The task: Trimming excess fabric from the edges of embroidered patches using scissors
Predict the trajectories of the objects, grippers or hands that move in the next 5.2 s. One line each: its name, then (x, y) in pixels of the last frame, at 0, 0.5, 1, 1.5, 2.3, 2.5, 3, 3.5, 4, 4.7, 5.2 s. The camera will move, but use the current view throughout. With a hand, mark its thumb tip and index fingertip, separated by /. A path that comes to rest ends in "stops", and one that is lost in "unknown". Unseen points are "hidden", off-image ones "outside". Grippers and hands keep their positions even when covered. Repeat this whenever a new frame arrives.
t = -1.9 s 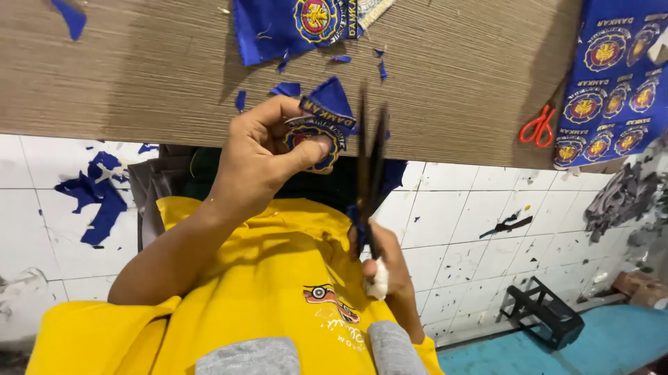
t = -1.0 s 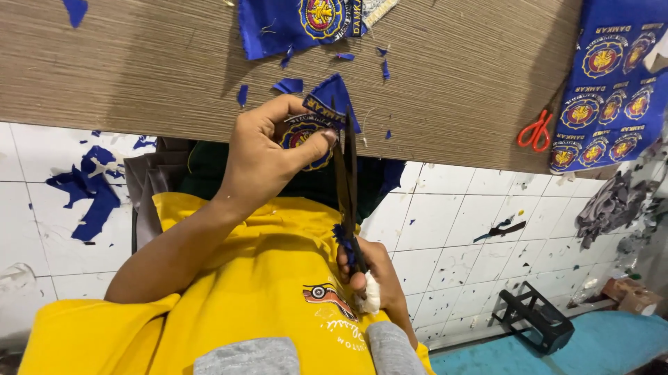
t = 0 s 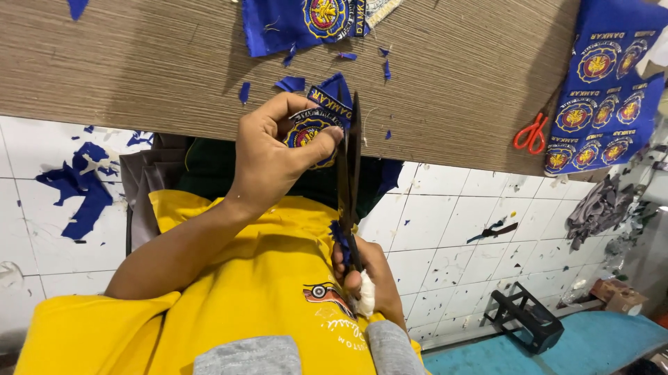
embroidered DAMKAR patch: (316, 129) (317, 131) (316, 132) (315, 136) (315, 141) (324, 152) (328, 152) (326, 151) (325, 141) stops
left hand: (340, 133)/(322, 118) (344, 138)/(322, 122) (341, 138)/(324, 122) (338, 143)/(329, 126) (337, 144)/(314, 155) (348, 154)/(331, 162) (352, 156)/(331, 166) (349, 154)/(324, 167) (343, 151)/(339, 149) (345, 149)/(337, 139) (346, 144)/(334, 134)
right hand: (362, 288)/(339, 273) (355, 279)/(337, 265) (353, 281)/(341, 266) (351, 284)/(344, 268) (365, 289)/(354, 273) (370, 289)/(350, 266) (367, 286)/(351, 264) (361, 280)/(353, 263) (371, 289)/(346, 265) stops

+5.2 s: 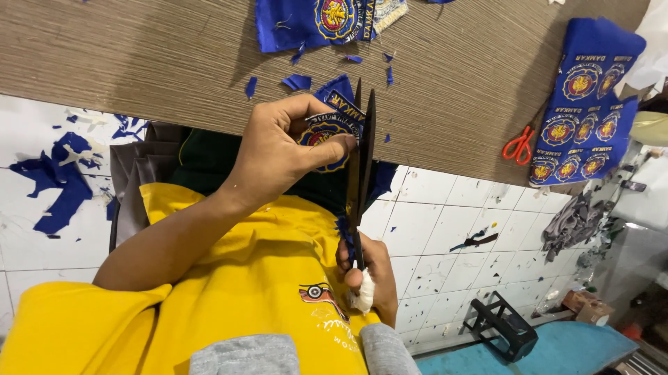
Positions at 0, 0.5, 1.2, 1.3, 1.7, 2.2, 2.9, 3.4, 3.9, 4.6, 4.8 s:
embroidered DAMKAR patch: (330, 134) (329, 133) (347, 153) (351, 162) (350, 168) (369, 152) (344, 138) (347, 154) (341, 151) (339, 159) (342, 171)
large black tailor scissors: (356, 198) (357, 199) (487, 145) (493, 140) (490, 130) (493, 135) (397, 179) (398, 185) stops
left hand: (352, 140)/(341, 130) (351, 141)/(336, 132) (356, 148)/(356, 139) (360, 158)/(364, 149) (361, 156)/(362, 143) (358, 152)/(365, 138) (335, 113)/(335, 97) (337, 133)/(341, 114) (334, 126)/(341, 110) (325, 130)/(333, 114) (324, 143)/(332, 126)
right hand: (362, 282)/(344, 263) (364, 284)/(346, 263) (391, 198)/(388, 186) (399, 184)/(398, 176) (378, 171)/(396, 174) (383, 166)/(402, 171) (362, 224)/(402, 216) (373, 218)/(411, 228) (369, 223)/(407, 229) (376, 219)/(415, 235) (375, 217)/(413, 235)

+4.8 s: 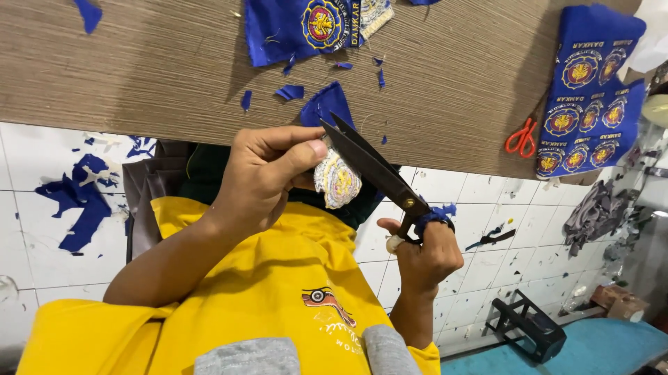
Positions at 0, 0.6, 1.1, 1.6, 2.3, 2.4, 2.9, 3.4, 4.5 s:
embroidered DAMKAR patch: (337, 175) (372, 170) (389, 172) (383, 169) (390, 180) (392, 179) (400, 191) (399, 190) (352, 176)
large black tailor scissors: (397, 190) (468, 154) (467, 137) (456, 133) (471, 158) (474, 159) (470, 155) (479, 157) (443, 142)
left hand: (318, 149)/(326, 133) (351, 172)/(364, 155) (359, 178)/(364, 160) (363, 201)/(358, 120) (362, 190)/(381, 189) (364, 196)/(383, 189) (373, 220)/(388, 206) (374, 196)/(374, 178) (360, 176)/(364, 139)
right hand: (378, 218)/(417, 235) (379, 214)/(386, 198) (366, 207)/(402, 189) (366, 210)/(390, 182) (362, 210)/(394, 188) (365, 212)/(401, 190) (364, 213)/(409, 190) (367, 215)/(413, 195) (376, 188)/(378, 184)

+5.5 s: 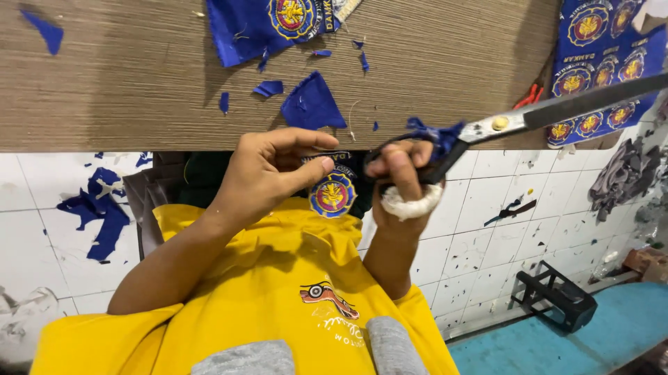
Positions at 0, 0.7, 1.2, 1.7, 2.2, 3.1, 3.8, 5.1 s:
embroidered DAMKAR patch: (331, 186) (322, 178) (320, 173) (352, 190) (365, 180) (376, 164) (368, 156) (323, 113)
large black tailor scissors: (501, 124) (357, 196) (352, 189) (429, 129) (466, 133) (493, 134) (478, 131) (391, 179)
left hand: (330, 165)/(334, 146) (328, 143)/(328, 146) (326, 136)/(325, 143) (351, 173)/(353, 163) (316, 143)/(319, 156) (342, 234)/(350, 234) (308, 145)/(324, 116) (313, 147)/(313, 123)
right hand: (391, 154)/(414, 162) (395, 280)/(364, 257) (382, 277)/(367, 256) (342, 193)/(362, 195) (372, 182)/(388, 194) (380, 166)/(399, 183) (380, 164)/(393, 179) (373, 221)/(416, 221)

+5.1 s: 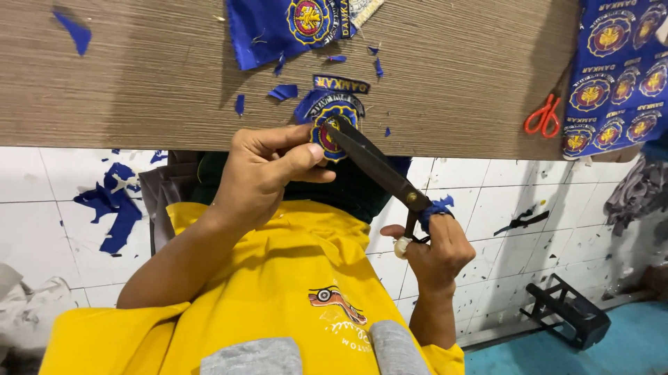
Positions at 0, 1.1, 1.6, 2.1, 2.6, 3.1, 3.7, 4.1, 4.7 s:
embroidered DAMKAR patch: (335, 120) (342, 135) (329, 164) (324, 174) (315, 172) (311, 171) (308, 165) stops
large black tailor scissors: (400, 186) (404, 188) (427, 171) (365, 211) (356, 210) stops
left hand: (323, 153)/(325, 129) (325, 162)/(334, 138) (335, 175)/(331, 153) (337, 174)/(334, 162) (330, 168)/(316, 177) (330, 172)/(317, 163) (329, 160)/(320, 162) (328, 156)/(317, 164) (330, 161)/(312, 172)
right hand: (380, 227)/(424, 229) (383, 225)/(420, 235) (424, 236)/(392, 221) (394, 287)/(365, 262) (385, 282)/(360, 263) (388, 292)/(366, 271) (376, 290)/(363, 268) (375, 290)/(360, 268) (379, 296)/(364, 271)

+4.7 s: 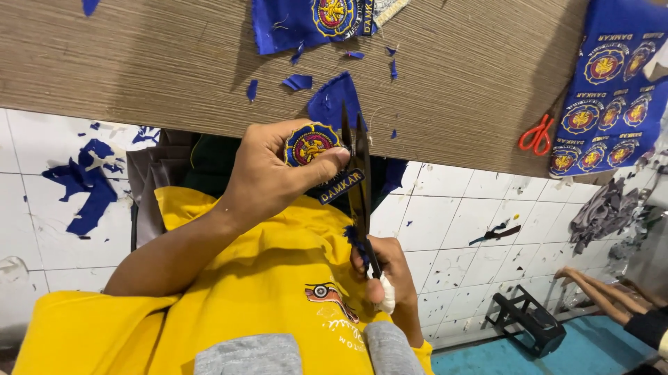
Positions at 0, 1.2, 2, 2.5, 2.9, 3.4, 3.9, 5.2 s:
embroidered DAMKAR patch: (319, 155) (317, 157) (315, 149) (302, 139) (305, 147) (326, 137) (325, 111) (321, 114)
large black tailor scissors: (360, 210) (360, 209) (353, 202) (370, 218) (372, 223) (383, 204) (385, 197) (356, 196)
left hand: (345, 154)/(326, 164) (341, 157)/(311, 169) (342, 141)/(325, 154) (345, 157)/(318, 140) (345, 173)/(324, 153) (323, 126)/(344, 122) (264, 89)/(334, 100) (304, 120)/(327, 105)
right hand: (381, 295)/(361, 269) (377, 292)/(366, 269) (366, 274)/(356, 267) (398, 307)/(375, 278) (398, 304)/(381, 278) (395, 285)/(383, 268) (395, 272)/(380, 259) (372, 281)/(356, 263)

